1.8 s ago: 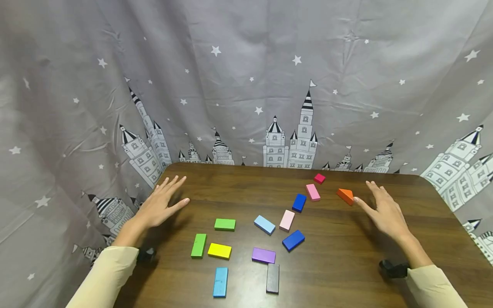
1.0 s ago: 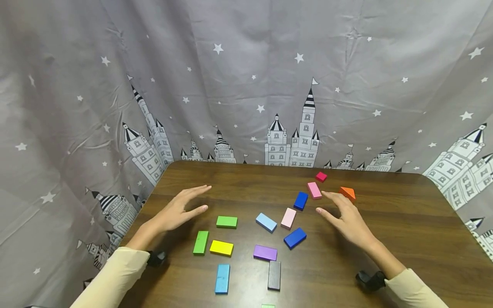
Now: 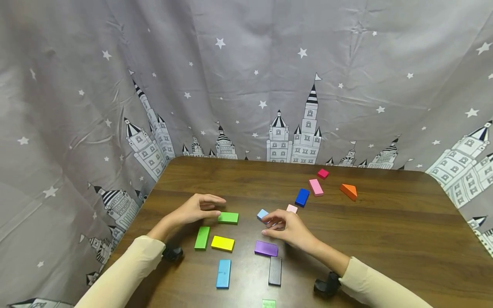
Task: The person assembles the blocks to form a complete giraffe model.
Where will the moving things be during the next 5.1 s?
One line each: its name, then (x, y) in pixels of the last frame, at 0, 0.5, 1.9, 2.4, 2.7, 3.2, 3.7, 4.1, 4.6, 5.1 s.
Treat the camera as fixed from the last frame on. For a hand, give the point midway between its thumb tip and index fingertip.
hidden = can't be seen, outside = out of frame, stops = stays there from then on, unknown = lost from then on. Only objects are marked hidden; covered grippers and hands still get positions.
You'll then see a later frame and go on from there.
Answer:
green rectangular block: (228, 218) (228, 218) (228, 221) (228, 225) (228, 229) (230, 235) (231, 238) stops
yellow rectangular block: (223, 244) (223, 244) (222, 243) (226, 246) (227, 248) (228, 250) stops
left hand: (213, 207) (216, 212) (215, 221) (216, 226) (216, 230) (218, 234) (218, 237) stops
right hand: (254, 225) (235, 236) (221, 246) (225, 247) (226, 249) (227, 252) stops

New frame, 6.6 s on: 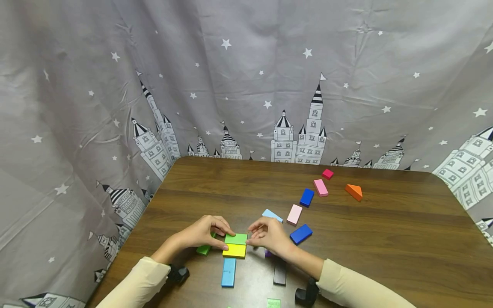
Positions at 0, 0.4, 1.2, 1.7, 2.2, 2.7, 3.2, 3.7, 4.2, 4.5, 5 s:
pale blue rectangular block: (271, 215) (271, 215) (272, 217) (271, 218) (265, 222) (262, 226) (260, 233) (260, 237) (259, 239) stops
right hand: (239, 236) (256, 217) (263, 219) (263, 220) (259, 224) (257, 228) (255, 235) (255, 238) (254, 241) stops

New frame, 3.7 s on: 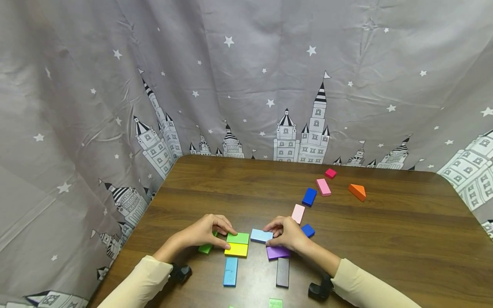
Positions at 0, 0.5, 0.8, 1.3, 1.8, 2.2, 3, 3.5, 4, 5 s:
purple rectangular block: (278, 252) (278, 254) (277, 255) (277, 254) (277, 254) (277, 254) (278, 252) (277, 253) (274, 254) (266, 253)
right hand: (257, 237) (256, 240) (255, 241) (255, 241) (255, 239) (262, 236) (272, 248) (272, 250) (271, 253) (263, 256)

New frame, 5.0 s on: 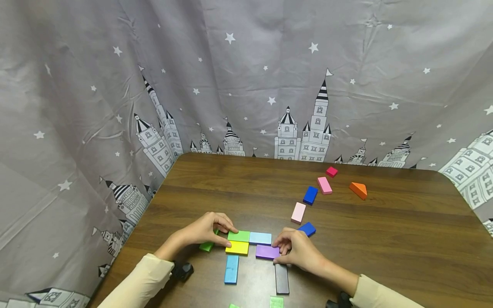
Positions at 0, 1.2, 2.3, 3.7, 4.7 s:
left hand: (226, 238) (226, 238) (226, 238) (224, 242) (218, 268)
right hand: (264, 255) (259, 253) (256, 252) (259, 245) (259, 244)

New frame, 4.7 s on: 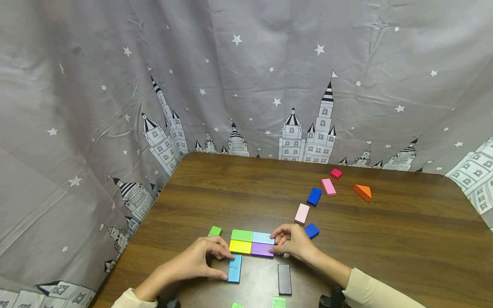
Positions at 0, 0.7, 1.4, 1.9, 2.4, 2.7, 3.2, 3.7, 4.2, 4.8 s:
left hand: (222, 267) (222, 270) (220, 271) (219, 269) (219, 268) (220, 268) (221, 261) (226, 244) stops

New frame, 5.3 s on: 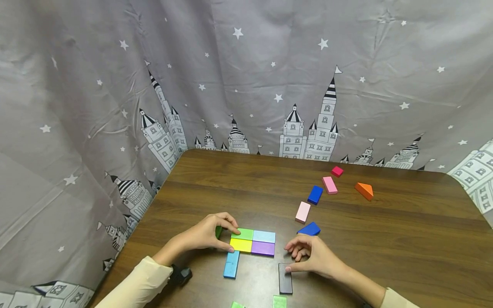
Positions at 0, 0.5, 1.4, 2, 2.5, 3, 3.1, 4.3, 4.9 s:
dark gray rectangular block: (285, 278) (285, 278) (285, 278) (284, 278) (284, 276) (278, 272) (278, 272) (271, 270) (268, 269)
right hand: (277, 258) (279, 272) (278, 278) (277, 278) (276, 275) (271, 272) (271, 272) (264, 270) (261, 269)

